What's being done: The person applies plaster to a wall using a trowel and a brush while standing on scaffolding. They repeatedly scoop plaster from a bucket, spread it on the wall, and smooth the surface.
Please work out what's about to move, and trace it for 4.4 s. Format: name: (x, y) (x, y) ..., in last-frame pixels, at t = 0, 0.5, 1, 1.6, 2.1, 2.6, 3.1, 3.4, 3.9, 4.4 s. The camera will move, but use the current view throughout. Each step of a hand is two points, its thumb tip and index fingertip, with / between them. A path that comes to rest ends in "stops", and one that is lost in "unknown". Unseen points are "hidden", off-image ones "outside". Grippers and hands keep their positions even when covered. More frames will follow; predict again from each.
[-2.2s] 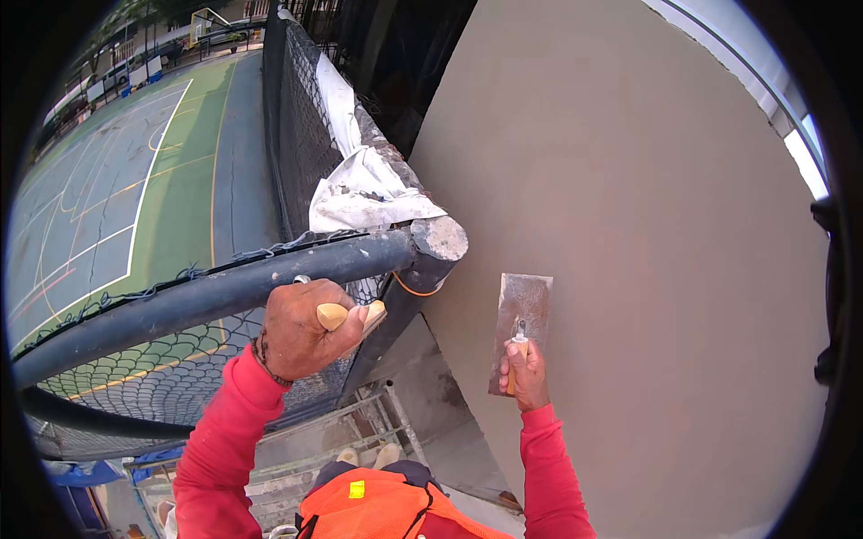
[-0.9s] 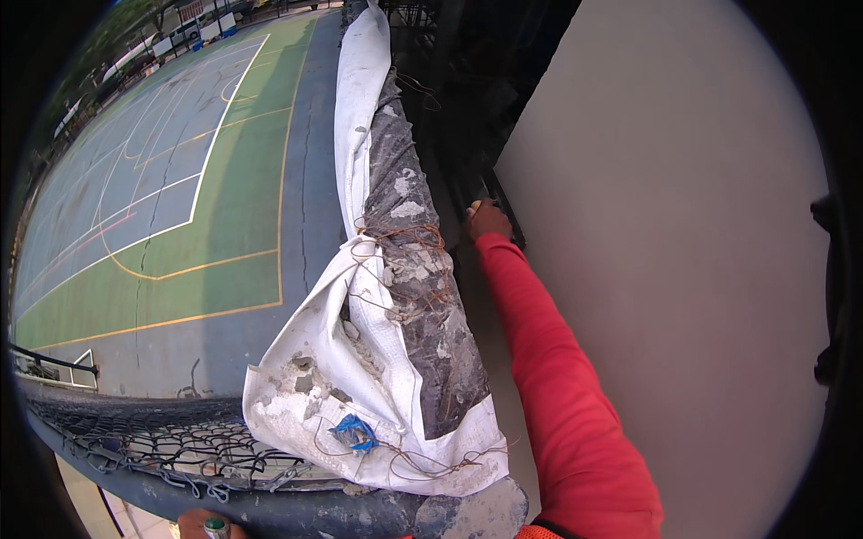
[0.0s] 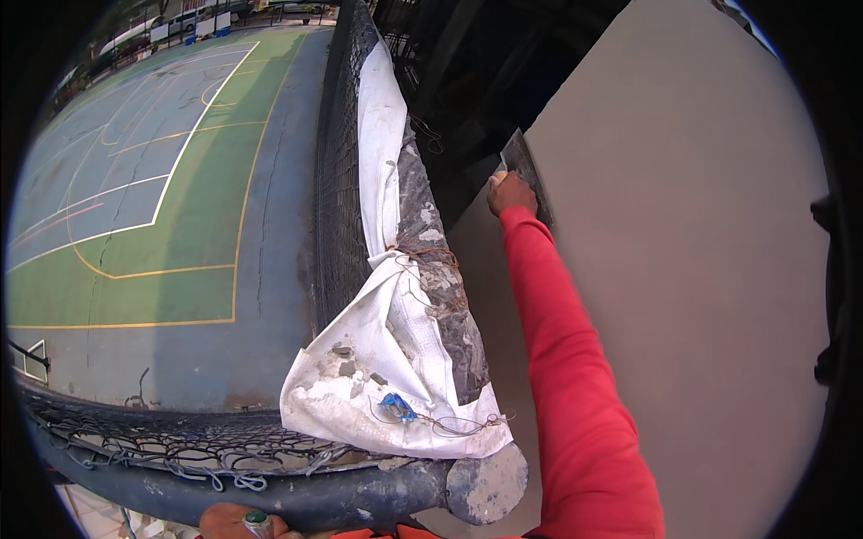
steel plastering trowel with wooden handle: (525, 179) (601, 113) (619, 166) (546, 254) (624, 201) (478, 258) (471, 250) (498, 222) (455, 284) (472, 297)
left hand: outside outside outside outside outside outside outside outside outside outside/(314, 535)
right hand: (494, 179)/(510, 182) (569, 103)/(589, 110) (590, 155)/(598, 174) (513, 259)/(532, 261) (582, 200)/(600, 207) (448, 264)/(465, 264) (446, 251)/(461, 252) (469, 224)/(484, 227) (426, 290)/(441, 289) (446, 301)/(459, 300)

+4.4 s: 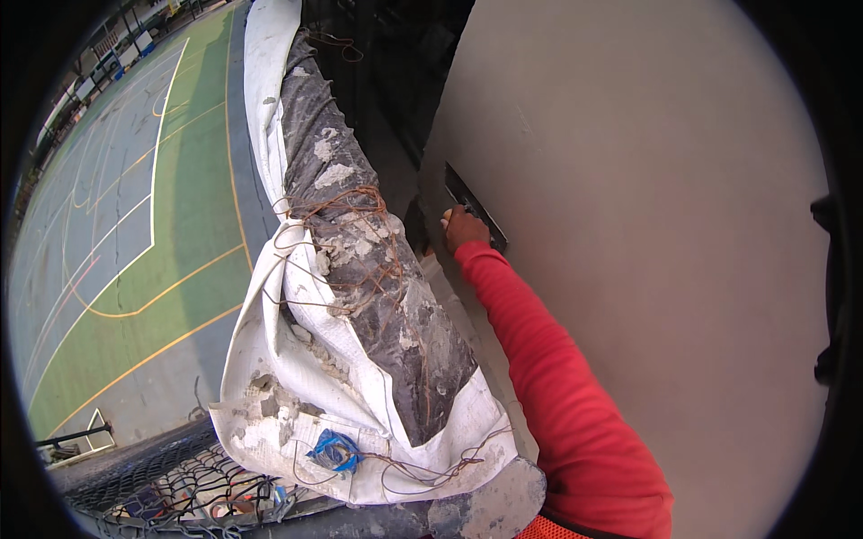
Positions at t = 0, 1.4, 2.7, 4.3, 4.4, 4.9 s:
steel plastering trowel with wooden handle: (472, 209) (513, 285) (486, 145) (469, 118) (474, 113) (576, 114)
right hand: (443, 221)/(459, 216) (486, 307)/(503, 300) (448, 158)/(469, 156) (432, 130)/(452, 126) (437, 121)/(458, 120) (525, 111)/(552, 118)

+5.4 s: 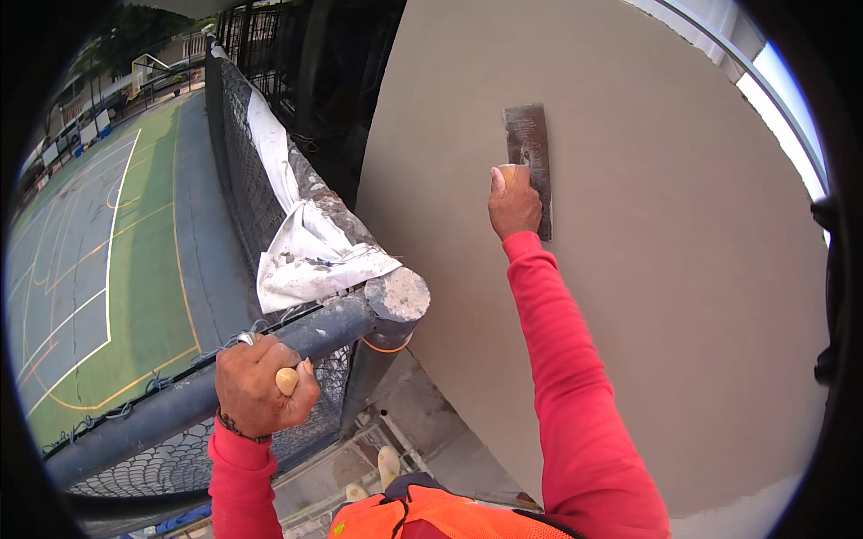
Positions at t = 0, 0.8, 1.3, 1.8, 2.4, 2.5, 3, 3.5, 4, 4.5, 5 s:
steel plastering trowel with wooden handle: (527, 171) (501, 183) (422, 196) (448, 146) (594, 161) (627, 182) (542, 405) (443, 432) (447, 443) (465, 451) (465, 463)
paintbrush with wooden handle: (287, 381) (293, 380) (304, 401) (305, 399) (286, 375) (284, 374) (302, 384) (422, 454) (463, 441) (500, 460) (466, 428)
left hand: (304, 365)/(289, 373) (306, 364)/(293, 372) (309, 378)/(293, 376) (309, 377)/(294, 375) (301, 361)/(288, 368) (300, 359)/(287, 366) (316, 376)/(303, 382) (424, 472)/(415, 461) (467, 463)/(465, 450) (502, 481)/(503, 466) (469, 441)/(464, 430)
right hand: (496, 170)/(515, 176) (473, 198)/(490, 199) (400, 216)/(415, 209) (420, 157)/(439, 155) (567, 154)/(582, 164) (604, 179)/(615, 190) (531, 437)/(547, 428) (454, 421)/(446, 427) (457, 433)/(438, 437) (478, 442)/(457, 442) (479, 455)/(461, 457)

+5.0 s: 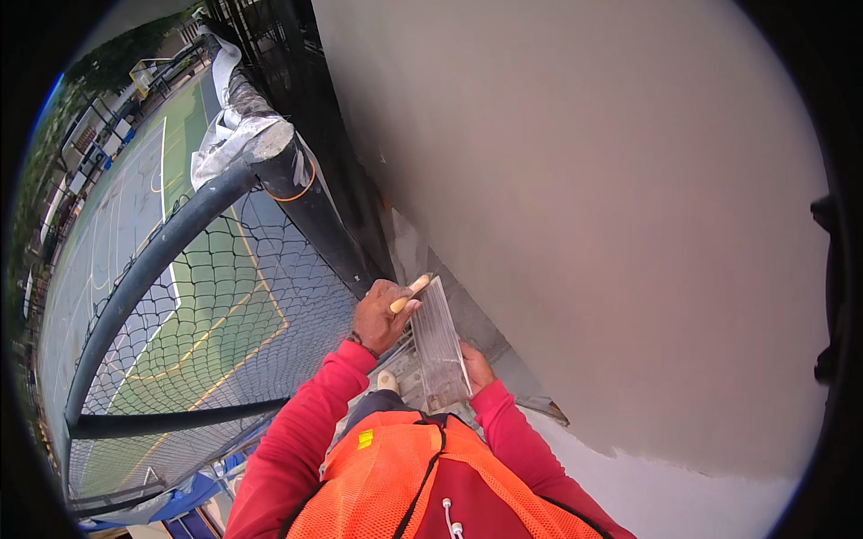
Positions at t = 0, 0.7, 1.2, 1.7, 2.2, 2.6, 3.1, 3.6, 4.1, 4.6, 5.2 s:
steel plastering trowel with wooden handle: (440, 344) (433, 295) (405, 255) (403, 224) (402, 214) (391, 187) (405, 171) (449, 172) (528, 210) (392, 300) (400, 304)
paintbrush with wooden handle: (413, 291) (354, 315) (298, 395) hidden hidden hidden (286, 426) (284, 394) (295, 353) (343, 287) (325, 300)
left hand: (416, 307)/(410, 293) (356, 324)/(353, 319) (301, 401)/(296, 398) (296, 474)/(289, 473) (296, 461)/(289, 459) (296, 450)/(290, 450) (288, 427)/(283, 428) (284, 395)/(279, 394) (298, 357)/(293, 354) (337, 300)/(333, 291) (324, 309)/(320, 306)
right hand: (457, 334)/(435, 335) (442, 286)/(431, 300) (387, 263)/(400, 261) (385, 232)/(395, 228) (384, 224)/(394, 219) (373, 195)/(385, 192) (383, 181)/(396, 180) (422, 187)/(437, 186) (476, 238)/(492, 244) (412, 274)/(397, 286) (410, 277)/(401, 292)

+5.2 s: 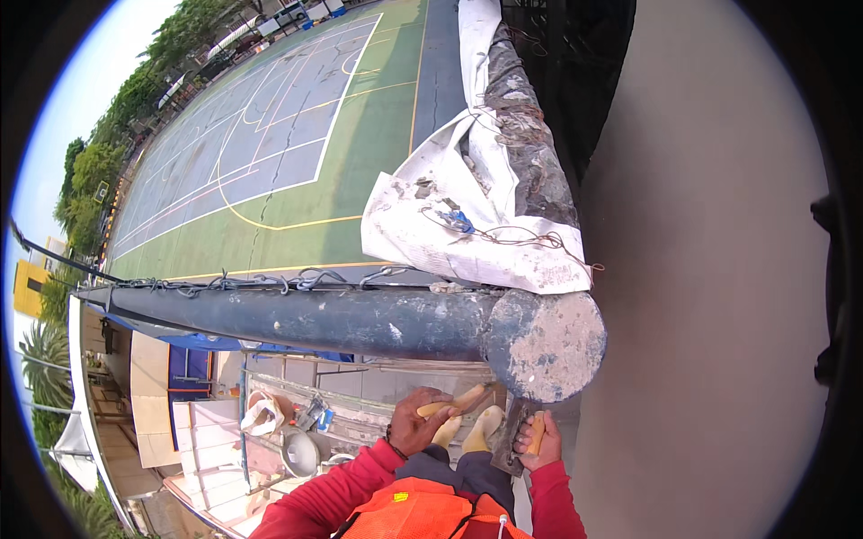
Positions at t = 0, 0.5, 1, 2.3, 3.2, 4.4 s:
steel plastering trowel with wooden handle: (520, 429) (519, 420) (551, 411) (590, 243) (662, 200) (529, 512)
paintbrush with wooden handle: (458, 403) (481, 418) (393, 409) hidden (321, 378) (334, 394)
left hand: (452, 413)/(450, 403) (474, 421)/(475, 413) (394, 402)/(386, 407) (322, 373)/(308, 369) (345, 353)/(329, 365) (350, 364)/(333, 371)
right hand: (549, 409)/(531, 420) (551, 407)/(533, 413) (549, 404)/(538, 409) (571, 239)/(582, 242) (631, 193)/(646, 200) (509, 515)/(525, 517)

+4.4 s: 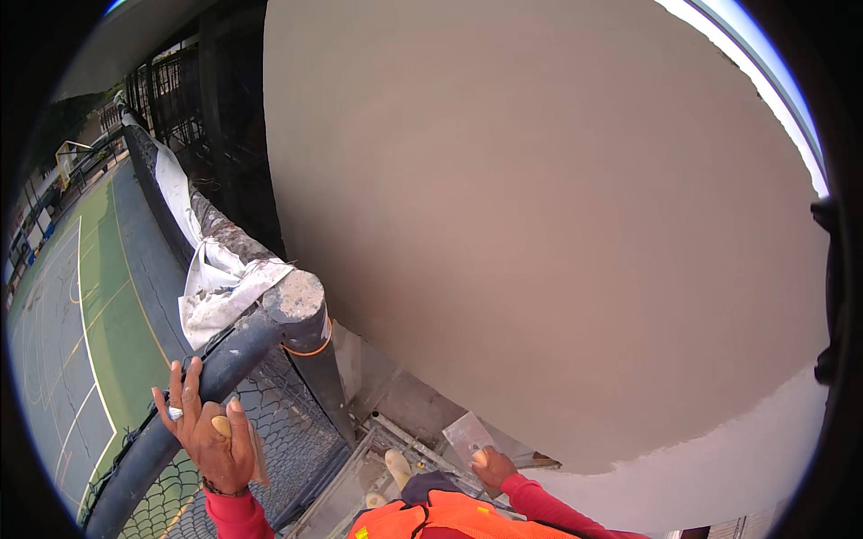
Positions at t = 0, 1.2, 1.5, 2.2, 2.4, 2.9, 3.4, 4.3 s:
steel plastering trowel with wooden handle: (475, 447) (439, 444) (455, 448) (434, 466) (439, 467) (426, 466) (437, 471) (568, 483)
paintbrush with wooden handle: (243, 441) (459, 467) (484, 480) (444, 452) (437, 449) (396, 444) (447, 479) (366, 456)
left hand: (232, 406)/(230, 428) (463, 471)/(452, 469) (486, 483)/(477, 480) (446, 452)/(436, 450) (439, 444)/(430, 444) (401, 438)/(393, 440) (445, 476)/(439, 477) (378, 439)/(363, 438)
right hand: (467, 462)/(479, 454) (455, 432)/(445, 449) (470, 433)/(460, 448) (451, 449)/(441, 465) (454, 451)/(445, 468) (445, 448)/(437, 466) (458, 451)/(447, 463) (579, 486)/(568, 488)

